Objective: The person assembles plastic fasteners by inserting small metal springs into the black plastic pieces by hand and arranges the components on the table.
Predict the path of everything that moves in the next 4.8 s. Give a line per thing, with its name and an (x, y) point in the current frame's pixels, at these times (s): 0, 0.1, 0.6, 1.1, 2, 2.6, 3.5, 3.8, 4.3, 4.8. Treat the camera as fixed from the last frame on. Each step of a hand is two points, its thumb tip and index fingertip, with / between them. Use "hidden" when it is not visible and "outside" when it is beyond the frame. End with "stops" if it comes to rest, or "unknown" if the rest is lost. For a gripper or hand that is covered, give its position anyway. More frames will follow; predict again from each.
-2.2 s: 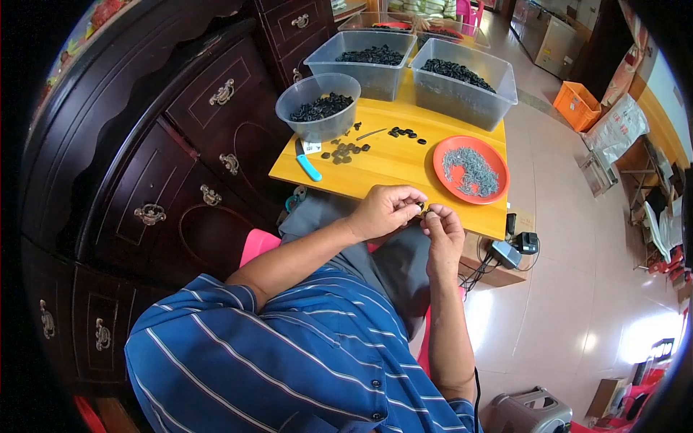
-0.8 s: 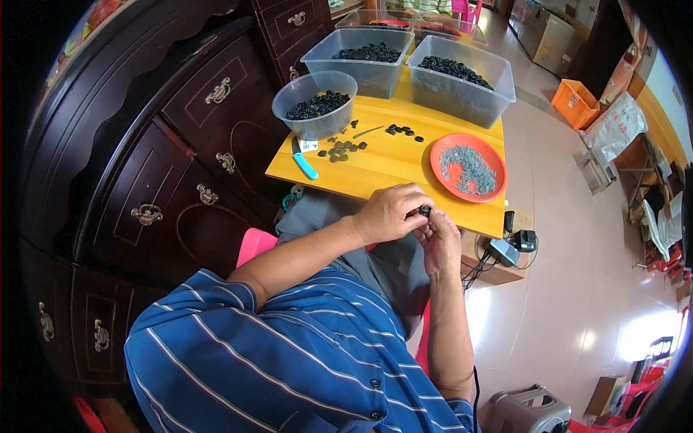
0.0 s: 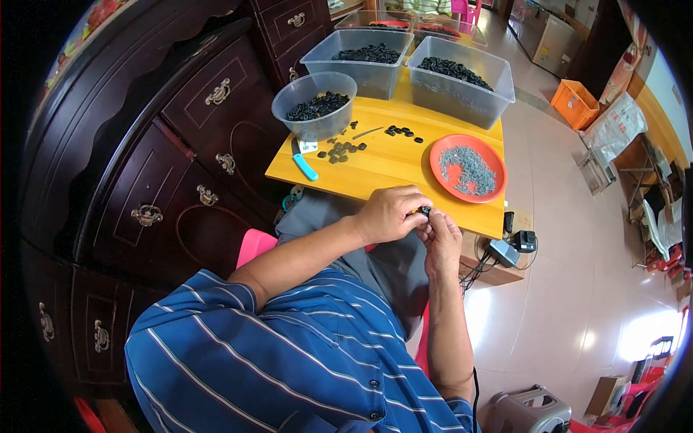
black plastic fastener cap: (426, 210) (426, 210) (422, 210) (383, 174) hidden hidden hidden hidden hidden hidden
black plastic fastener base: (427, 213) (427, 213) (427, 212) (385, 175) hidden hidden hidden hidden hidden hidden
black plastic fastener base: (387, 131) (387, 131) (387, 131) (387, 131) (394, 148) (427, 190) (443, 214) (443, 212) (430, 215) (434, 213)
left hand: (423, 218)/(427, 204) (424, 217)/(427, 205) (423, 217)/(426, 207) (384, 181)/(384, 173) (394, 153)/(391, 150) (425, 190)/(422, 194) (438, 209)/(440, 209) (440, 209)/(440, 207) (453, 177)/(453, 175) (456, 180)/(457, 180)
right hand: (435, 209)/(428, 213) (436, 210)/(429, 214) (434, 210)/(426, 214) (421, 215)/(419, 210) (418, 216)/(415, 210) (437, 210)/(433, 207) (448, 210)/(440, 212) (451, 210)/(446, 211) (435, 210)/(431, 210) (435, 211)/(433, 206)

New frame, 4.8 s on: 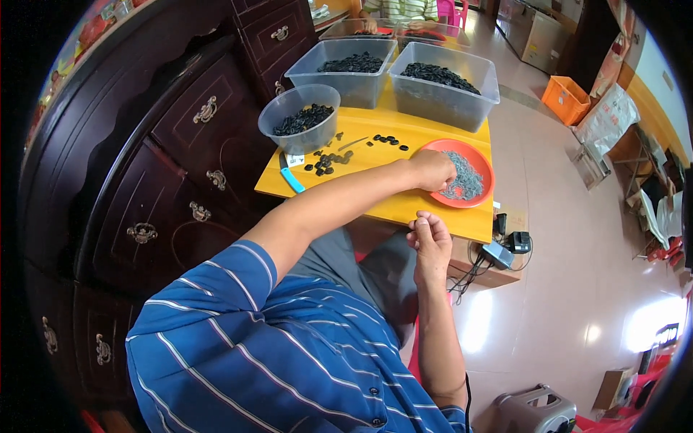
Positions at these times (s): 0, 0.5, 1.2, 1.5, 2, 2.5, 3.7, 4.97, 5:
black plastic fastener cap: (383, 140) (383, 140) (383, 140) (383, 140) (383, 140) (383, 140) (385, 138) (397, 193) (398, 195)
small metal spring: hidden hidden (445, 173) (441, 178) (410, 196) (411, 214) (415, 216) stops
left hand: (443, 185)/(444, 186) (440, 185)/(440, 184) (439, 175)/(444, 173) (433, 179)/(439, 178) (404, 208)/(408, 199) (406, 215)/(409, 205) (378, 150)/(381, 135) (395, 195)/(398, 190) (397, 197)/(400, 191)

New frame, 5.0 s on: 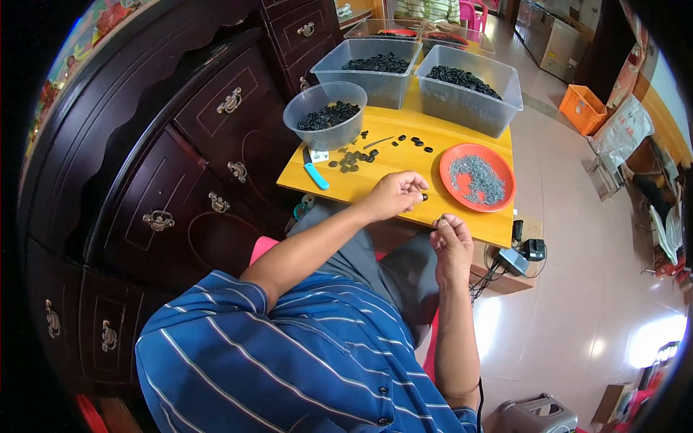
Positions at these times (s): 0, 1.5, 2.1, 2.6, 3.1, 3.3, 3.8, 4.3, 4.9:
black plastic fastener cap: (423, 196) (433, 220) (427, 214) (429, 216) (428, 218) (429, 219) (436, 219) (435, 220) (430, 215)
left hand: (421, 198)/(425, 192) (429, 227)/(441, 221) (425, 219)/(432, 209) (424, 222)/(431, 213) (423, 222)/(435, 213) (425, 226)/(437, 214) (435, 227)/(439, 213) (435, 227)/(436, 217) (430, 221)/(433, 211)
right hand: (443, 221)/(445, 217) (451, 221)/(450, 216) (438, 222)/(438, 217) (436, 222)/(436, 218) (433, 223)/(431, 219) (436, 220)/(430, 220) (446, 219)/(440, 219) stops

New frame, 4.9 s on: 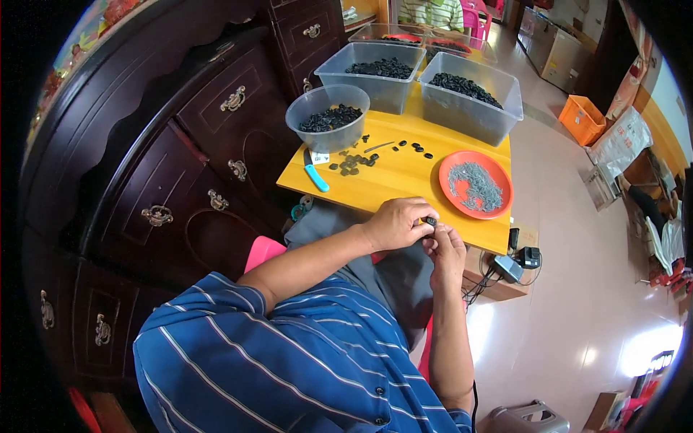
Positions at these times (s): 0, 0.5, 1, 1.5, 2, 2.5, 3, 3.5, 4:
black plastic fastener base: (395, 148) (395, 148) (398, 148) (446, 223) (438, 230) (441, 227) (439, 228) (436, 229) (434, 225)
small metal spring: hidden hidden hidden hidden hidden hidden (462, 179) (439, 212) (431, 213)
left hand: (429, 226)/(431, 216) (386, 162)/(383, 153) (395, 153)/(391, 152) (440, 215)/(437, 216) (456, 192)/(453, 190) (460, 193)/(458, 191) (459, 184)/(457, 182) (434, 215)/(436, 213) (428, 216)/(432, 211)

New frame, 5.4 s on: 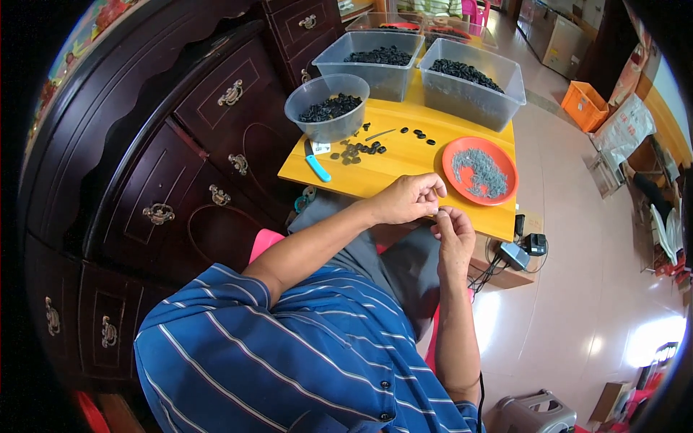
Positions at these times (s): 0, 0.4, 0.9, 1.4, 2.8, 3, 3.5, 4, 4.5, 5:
black plastic fastener base: (439, 212) (440, 213) (437, 214) (439, 213) (436, 215) (437, 214) (452, 212) (460, 212) (457, 210) (442, 211)
black plastic fastener cap: (404, 130) (404, 130) (404, 130) (404, 130) (407, 133) (410, 147) (443, 222) (436, 217) (429, 211) (421, 205)
left hand: (436, 208)/(438, 199) (435, 207)/(439, 196) (436, 202)/(441, 193) (443, 172)/(448, 167) (402, 143)/(401, 141) (411, 157)/(413, 153) (441, 218)/(448, 212) (441, 252)/(447, 247) (442, 251)/(443, 247) (421, 212)/(427, 202)
right hand: (443, 212)/(440, 210) (444, 212)/(441, 213) (439, 213)/(437, 212) (442, 213)/(442, 211) (441, 214)/(440, 209) (442, 214)/(441, 209) (455, 214)/(454, 210) (461, 215)/(459, 212) (461, 214)/(459, 210) (444, 213)/(443, 207)

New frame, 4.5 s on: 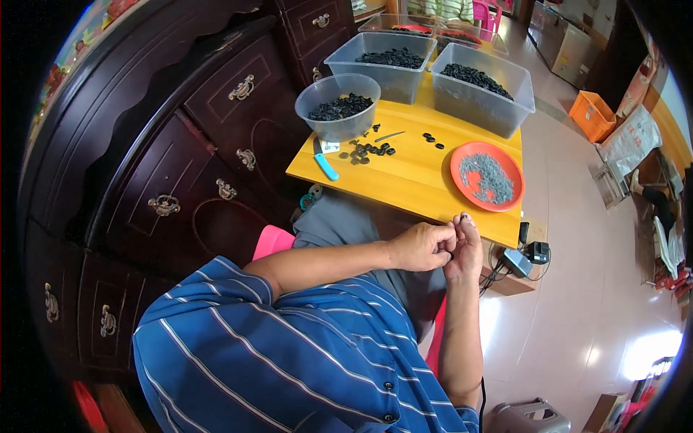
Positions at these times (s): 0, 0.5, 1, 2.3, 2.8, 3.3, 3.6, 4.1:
black plastic fastener base: (463, 215) (448, 216) (436, 219) (435, 219) (438, 221) (436, 218) stops
left hand: (447, 256)/(448, 251) (428, 215)/(434, 206) (426, 219)/(431, 205) (429, 225)/(433, 214) (432, 228)/(442, 209) (430, 222)/(440, 212) (427, 222)/(437, 212) (426, 227)/(437, 216)
right hand: (467, 219)/(465, 215) (450, 218)/(449, 212) (439, 218)/(437, 212) (437, 221)/(434, 216) (443, 218)/(436, 218) (439, 219)/(438, 217) (435, 223)/(441, 216) (435, 225)/(442, 218)

